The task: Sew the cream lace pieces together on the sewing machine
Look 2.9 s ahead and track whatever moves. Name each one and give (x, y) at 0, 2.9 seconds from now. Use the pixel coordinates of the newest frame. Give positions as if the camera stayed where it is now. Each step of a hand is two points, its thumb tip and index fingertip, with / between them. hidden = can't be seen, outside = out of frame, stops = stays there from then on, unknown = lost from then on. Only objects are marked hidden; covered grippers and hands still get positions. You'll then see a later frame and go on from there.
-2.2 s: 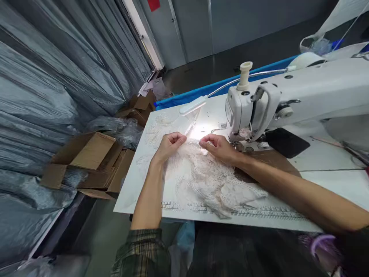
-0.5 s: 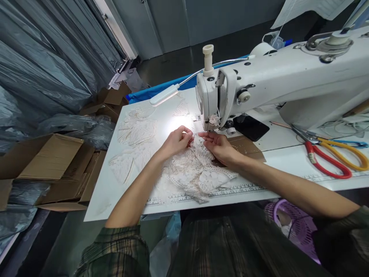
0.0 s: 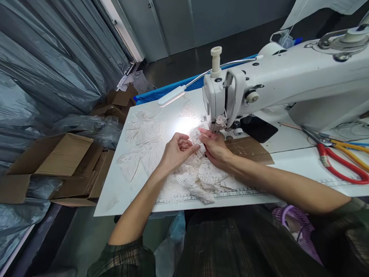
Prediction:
blue thread snips: (353, 144) outside
left hand: (199, 147)/(189, 141) (220, 178)/(220, 160)
right hand: (198, 137)/(197, 129) (360, 167)/(366, 173)

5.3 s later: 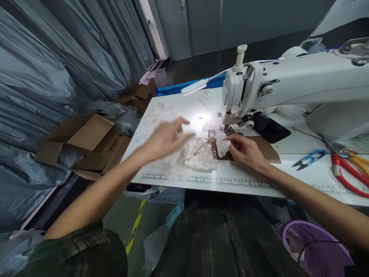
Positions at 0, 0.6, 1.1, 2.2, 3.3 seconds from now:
large cream lace piece: hidden (171, 137) (171, 141) (178, 142) (177, 143)
small cream lace piece: (223, 145) (210, 154) (210, 157) (212, 152) (212, 152)
right hand: (227, 146)/(223, 144) (211, 156)/(210, 149) (218, 181)/(212, 174) (231, 134)/(243, 144) (231, 134)/(236, 147)

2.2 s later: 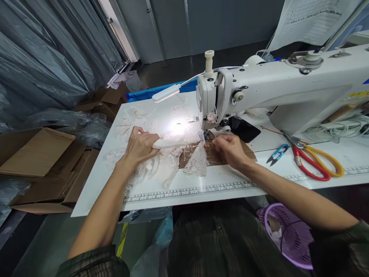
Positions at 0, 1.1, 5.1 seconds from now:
large cream lace piece: (157, 154) (155, 157) (147, 157)
left hand: (159, 144)/(158, 145) (164, 151)/(165, 157) unknown
right hand: (210, 141)/(224, 151) (211, 142)/(218, 154) (235, 153)/(231, 144)

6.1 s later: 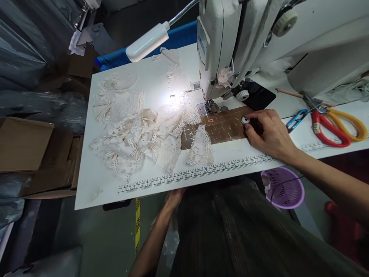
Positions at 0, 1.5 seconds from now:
white thread bobbin: (246, 121) (256, 119)
left hand: (190, 181)/(193, 179) (225, 156)/(216, 128)
right hand: (247, 127)/(244, 118) (225, 151)/(215, 148)

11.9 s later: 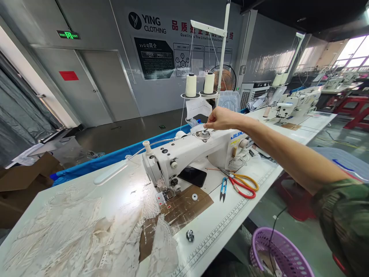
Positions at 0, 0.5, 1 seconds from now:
right hand: (205, 129)/(209, 131) (209, 129)/(216, 129) (240, 235)/(231, 232)

